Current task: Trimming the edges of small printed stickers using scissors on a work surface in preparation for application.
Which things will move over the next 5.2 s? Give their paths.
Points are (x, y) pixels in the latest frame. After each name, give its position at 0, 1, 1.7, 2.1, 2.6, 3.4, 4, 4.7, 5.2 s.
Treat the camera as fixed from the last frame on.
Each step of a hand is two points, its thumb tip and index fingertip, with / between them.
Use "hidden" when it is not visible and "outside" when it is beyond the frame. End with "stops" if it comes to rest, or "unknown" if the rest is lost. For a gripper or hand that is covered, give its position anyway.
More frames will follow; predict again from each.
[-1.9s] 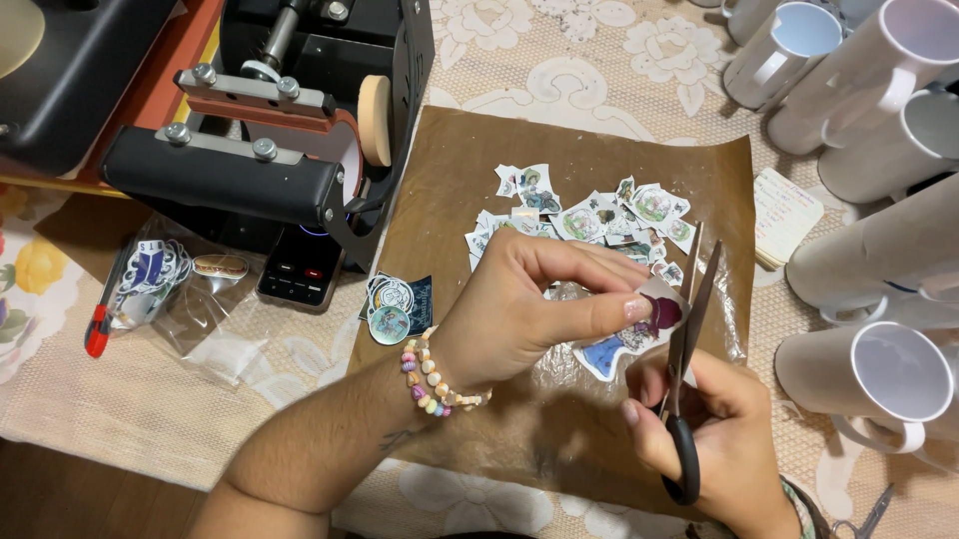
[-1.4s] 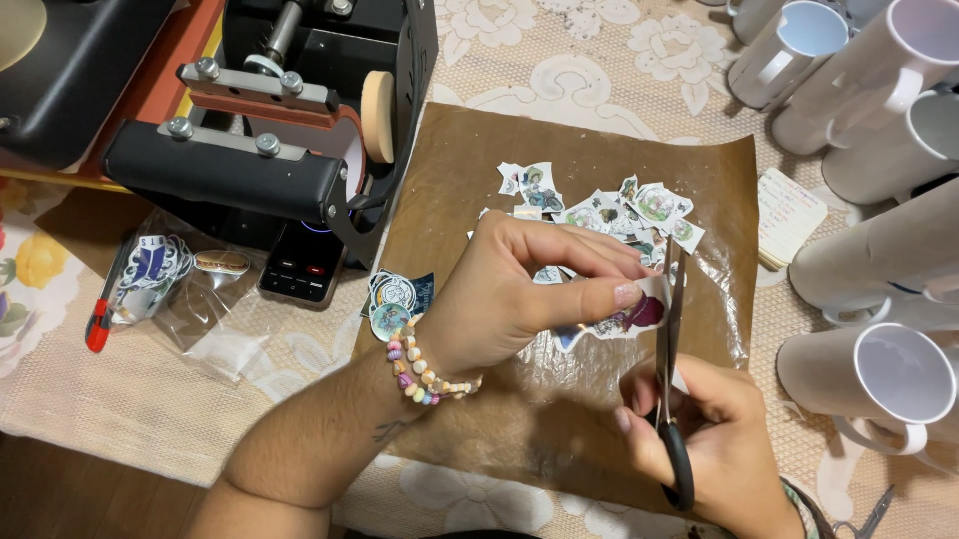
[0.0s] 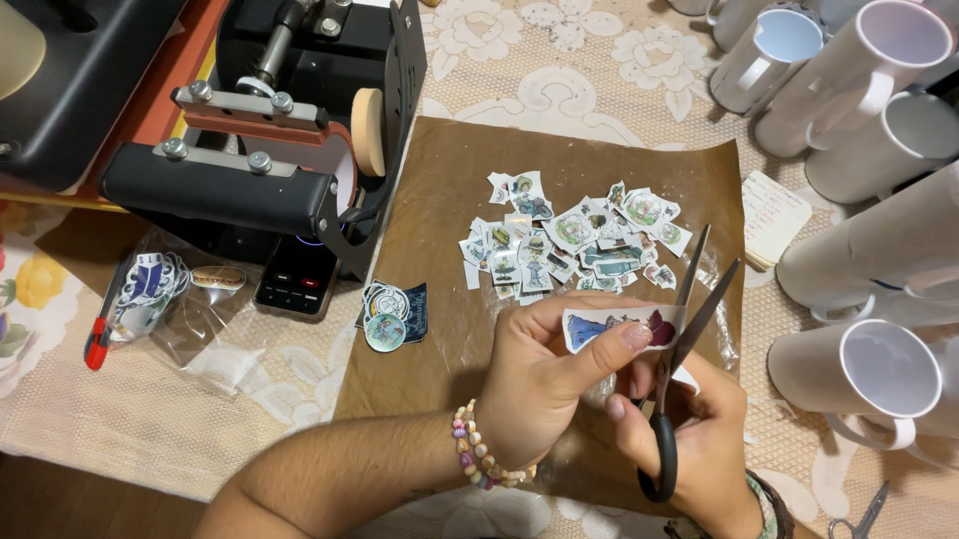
black-handled scissors: (664, 371) (652, 382) (659, 383) (660, 379) (665, 378) (672, 371) (655, 382) (655, 384) (643, 387)
blue and maroon character sticker: (622, 328) (610, 309) (623, 318) (626, 319) (628, 326) (629, 333) (628, 311) (650, 307) (656, 307)
left hand: (649, 335)/(660, 324) (626, 315)/(635, 306) (638, 324)/(637, 335) (641, 325)/(634, 345) (647, 331)/(637, 356) (653, 338)/(652, 347) (634, 319)/(635, 311) (632, 317)/(629, 308) (628, 310)/(625, 306)
right hand: (608, 400)/(642, 405) (597, 415)/(632, 422) (609, 415)/(638, 416) (608, 412)/(638, 413) (612, 408)/(640, 412) (617, 404)/(643, 407) (604, 417)/(635, 421) (603, 417)/(635, 424) (595, 422)/(627, 429)

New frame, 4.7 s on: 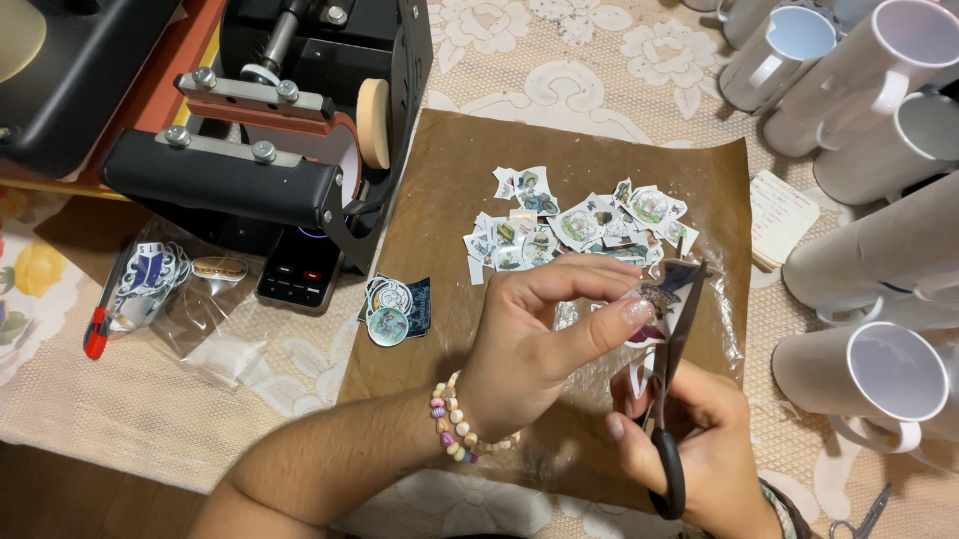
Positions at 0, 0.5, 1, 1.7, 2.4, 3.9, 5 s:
blue and maroon character sticker: (659, 304) (666, 304) (668, 317) (671, 320) (674, 322) (663, 318) (665, 342)
left hand: (640, 314)/(637, 305) (637, 307)/(634, 303) (647, 324)/(640, 320) (650, 329)/(645, 328) (655, 332)/(649, 327) (647, 317)/(647, 310) (652, 337)/(652, 324)

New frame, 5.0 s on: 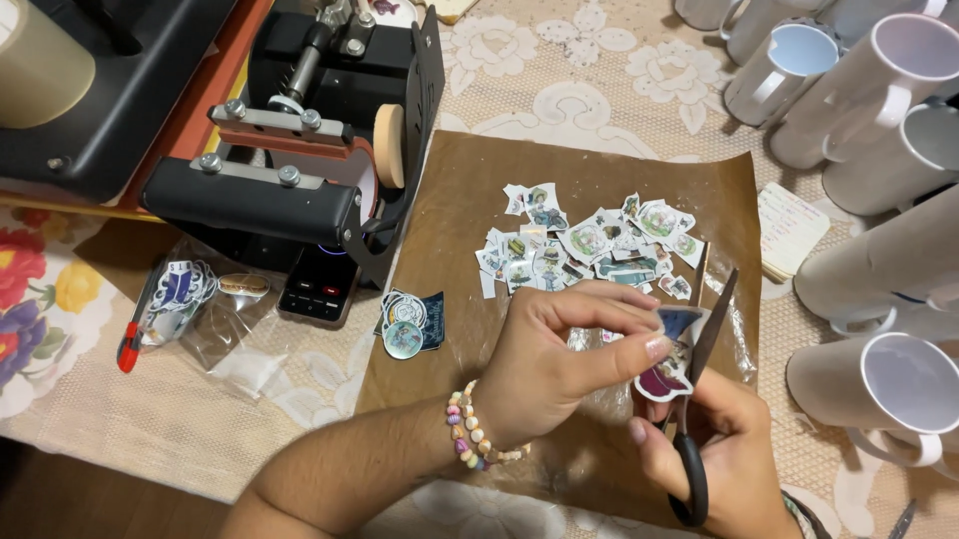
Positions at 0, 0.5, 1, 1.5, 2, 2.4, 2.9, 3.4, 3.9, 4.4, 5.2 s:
black-handled scissors: (685, 394) (671, 399) (674, 397) (674, 398) (677, 395) (680, 401) (685, 391) (685, 385) (684, 384) (684, 380) (693, 375)
blue and maroon character sticker: (670, 353) (654, 351) (654, 364) (654, 369) (659, 373) (673, 375) (684, 380) (682, 386) stops
left hand: (658, 348)/(657, 335) (648, 335)/(648, 332) (659, 350)/(652, 343) (660, 352)/(653, 348) (663, 357)/(658, 352) (668, 363)/(660, 362) (679, 385)/(666, 374) (665, 344)/(662, 335) (664, 345)/(663, 340) (667, 353)/(664, 348) (678, 379)/(676, 365)
right hand: (633, 419)/(657, 425) (620, 429)/(650, 436) (626, 430)/(653, 431) (626, 433)/(650, 431) (631, 428)/(646, 424) (633, 425)/(629, 384) (634, 425)/(657, 425) (631, 422)/(650, 428) (631, 421)/(646, 423) (633, 417)/(650, 417) (640, 413)/(654, 401)

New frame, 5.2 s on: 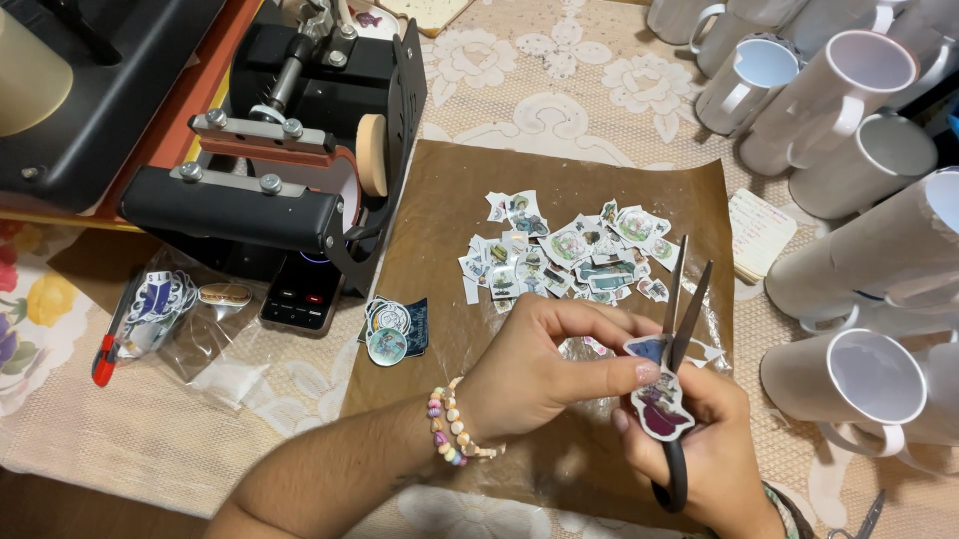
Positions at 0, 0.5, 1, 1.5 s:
blue and maroon character sticker: (656, 388) (612, 351) (596, 325) (604, 342)
left hand: (649, 376)/(647, 364) (622, 338)/(618, 335) (625, 335)/(622, 320) (634, 351)/(623, 347)
right hand: (618, 413)/(631, 401) (611, 414)/(640, 420) stops

